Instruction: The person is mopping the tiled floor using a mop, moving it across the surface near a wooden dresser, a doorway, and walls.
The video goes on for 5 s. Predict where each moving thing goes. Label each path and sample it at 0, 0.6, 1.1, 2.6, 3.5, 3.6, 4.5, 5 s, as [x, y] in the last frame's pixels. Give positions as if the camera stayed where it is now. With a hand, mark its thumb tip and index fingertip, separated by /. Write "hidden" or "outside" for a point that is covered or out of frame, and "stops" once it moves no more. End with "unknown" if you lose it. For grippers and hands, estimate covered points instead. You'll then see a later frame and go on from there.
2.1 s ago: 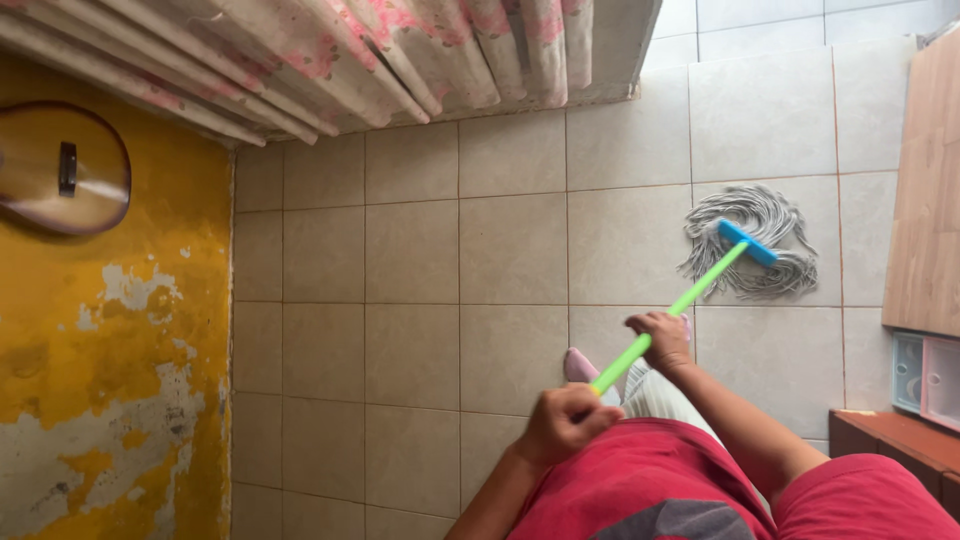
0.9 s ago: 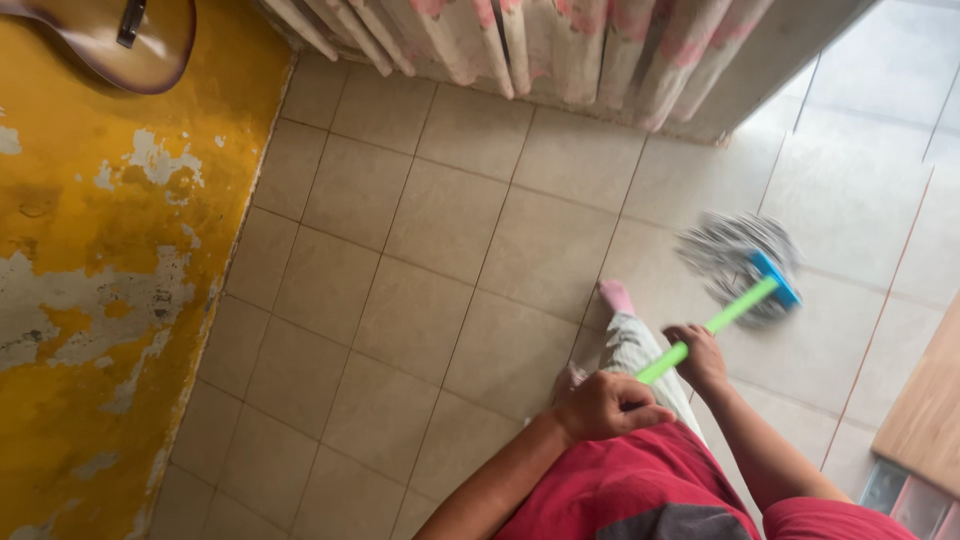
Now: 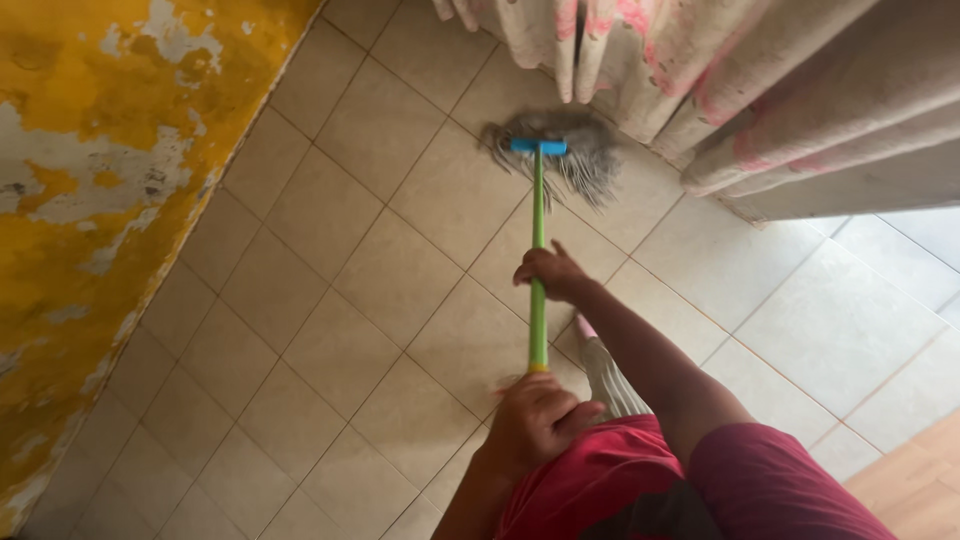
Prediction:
string mop with green handle and blue head: [538, 150] [767, 282] [664, 201] [489, 185] [492, 226] [502, 233] outside outside
left hand: [602, 408]/[564, 420] [677, 411]/[643, 406] [607, 381]/[566, 390] [359, 336]/[349, 350] [352, 287]/[360, 293] [359, 272]/[365, 277] outside/[178, 13] outside/[183, 6]
right hand: [527, 283]/[520, 285] [669, 336]/[663, 331] [580, 301]/[580, 292] [466, 272]/[455, 271] [477, 266]/[472, 258] [476, 271]/[473, 258] [275, 63]/[269, 57] [339, 62]/[347, 67]

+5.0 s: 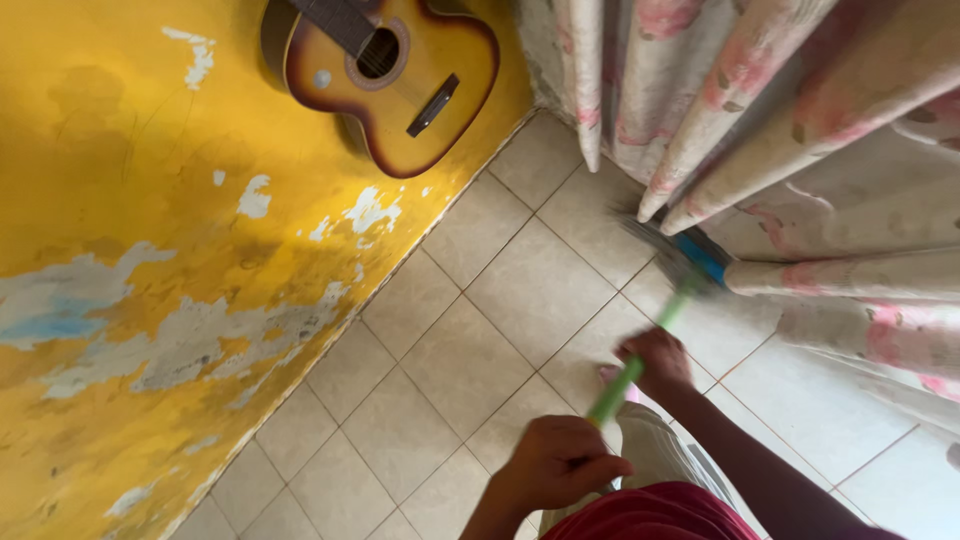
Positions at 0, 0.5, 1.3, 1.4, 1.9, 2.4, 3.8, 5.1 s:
string mop with green handle and blue head: [698, 262] [815, 390] [485, 167] [491, 186] [668, 328] [688, 355] [620, 531] [451, 416]
left hand: [628, 471]/[600, 469] [665, 455]/[643, 457] [550, 360]/[539, 388] [568, 385]/[550, 411] [609, 511]/[583, 502] [480, 457]/[503, 478] outside outside
right hand: [618, 357]/[624, 361] [685, 400]/[679, 393] [505, 299]/[500, 284] [507, 314]/[516, 306] [600, 393]/[608, 394] [568, 404]/[579, 409] [531, 474]/[531, 466] [420, 458]/[433, 460]

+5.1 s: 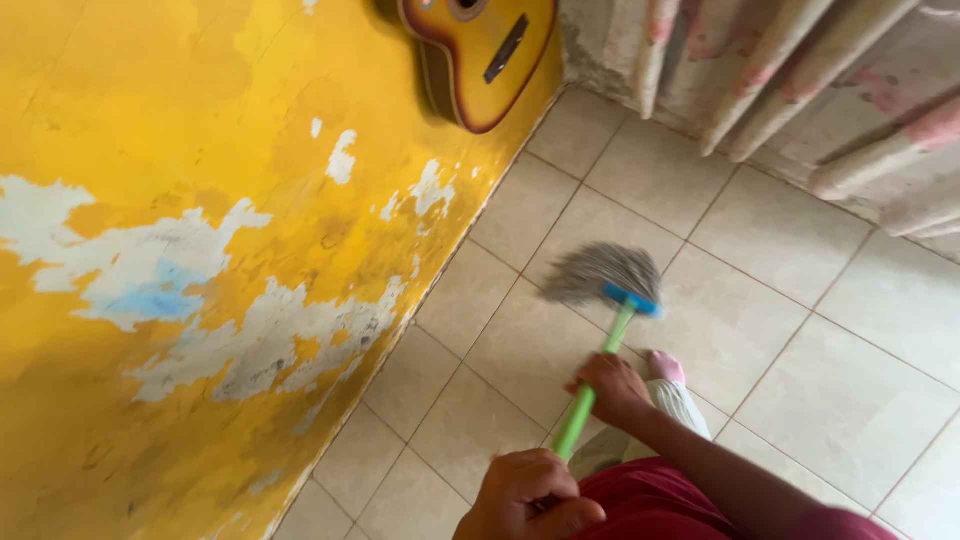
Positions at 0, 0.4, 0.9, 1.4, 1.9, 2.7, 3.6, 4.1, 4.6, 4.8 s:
string mop with green handle and blue head: [630, 301] [818, 420] [640, 280] [709, 252] outside [690, 346] [807, 471] [482, 349] [449, 347] [520, 418]
left hand: [596, 521]/[559, 507] [671, 499]/[645, 487] [597, 491]/[558, 490] [706, 489]/[661, 486] [824, 512]/[793, 518] outside outside outside outside outside
right hand: [570, 391]/[584, 391] [673, 439]/[678, 436] [559, 373]/[558, 373] [629, 352]/[626, 348] [778, 458]/[777, 450] [620, 418]/[612, 412] [676, 479]/[669, 468] [458, 428]/[453, 427] [451, 429]/[452, 426] [496, 465]/[498, 459]

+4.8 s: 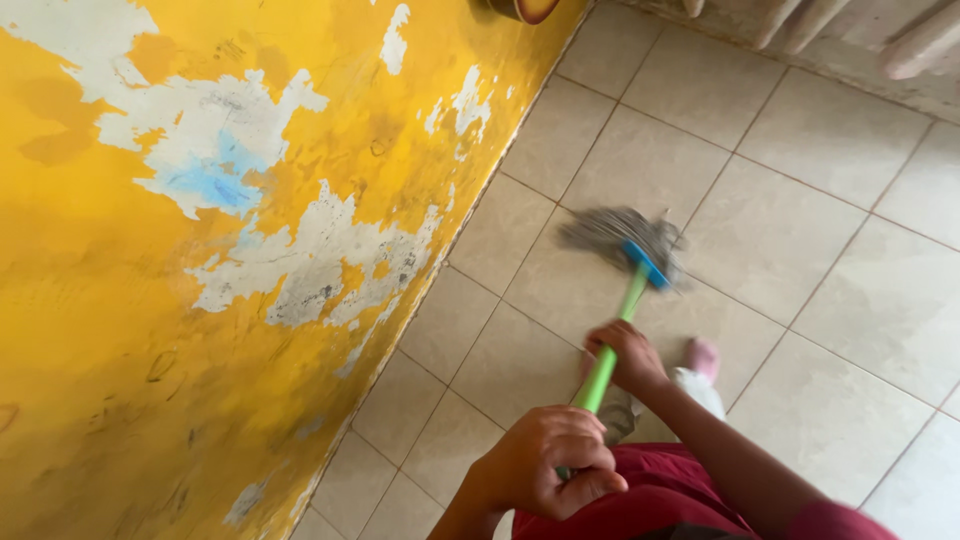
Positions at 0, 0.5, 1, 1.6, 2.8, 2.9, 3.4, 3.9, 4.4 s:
string mop with green handle and blue head: [645, 266] [770, 366] [572, 296] [750, 406] [432, 331] [461, 354] [649, 490] [495, 405] [494, 416]
left hand: [625, 490]/[597, 477] [646, 482]/[630, 482] outside outside outside outside outside outside outside
right hand: [591, 348]/[591, 343] [652, 394]/[648, 386] [563, 387]/[558, 387] [678, 434]/[676, 424] [440, 402]/[437, 399] [457, 416]/[452, 411] [587, 476]/[586, 467] [455, 456]/[448, 453] [485, 464]/[476, 461]

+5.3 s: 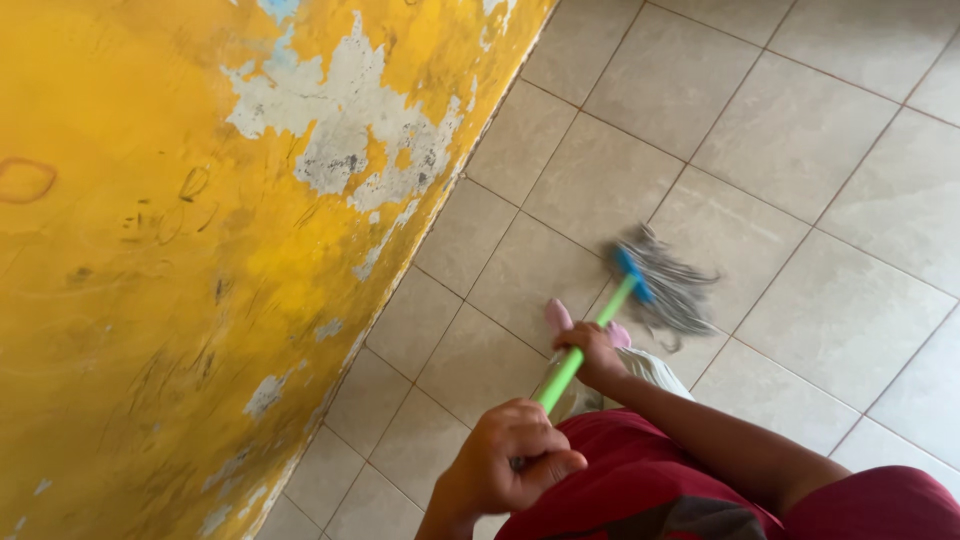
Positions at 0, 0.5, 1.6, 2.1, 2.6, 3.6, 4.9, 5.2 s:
string mop with green handle and blue head: [631, 276] [580, 240] [467, 262] [405, 246] [601, 375] [380, 277] [425, 356] [457, 410]
left hand: [582, 465]/[557, 461] [627, 489]/[603, 477] [330, 428]/[315, 426] [319, 445]/[306, 440] [433, 463]/[432, 454] [349, 489]/[334, 481] outside outside
right hand: [564, 350]/[559, 348] [558, 327]/[550, 321] [432, 334]/[425, 330] [402, 330]/[396, 326] [545, 397]/[542, 391] [392, 358]/[385, 355] [424, 418]/[416, 415] [443, 453]/[438, 446]

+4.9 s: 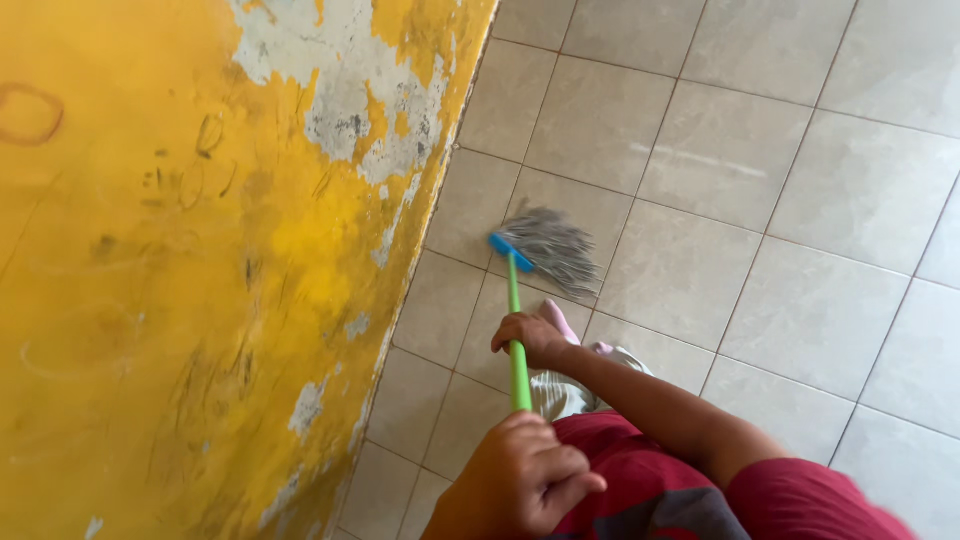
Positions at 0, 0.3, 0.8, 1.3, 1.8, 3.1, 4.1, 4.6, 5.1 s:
string mop with green handle and blue head: [511, 253] [566, 293] [735, 384] [500, 338] [392, 323] [363, 357] outside [475, 491] outside
left hand: [601, 488]/[569, 484] outside [646, 535]/[632, 525] outside outside outside outside outside outside
right hand: [507, 351]/[498, 349] [539, 379]/[531, 373] [658, 413]/[651, 408] [462, 410]/[459, 407] [407, 403]/[399, 401] [382, 427]/[372, 426] [600, 532]/[593, 523] [474, 535]/[464, 534] outside

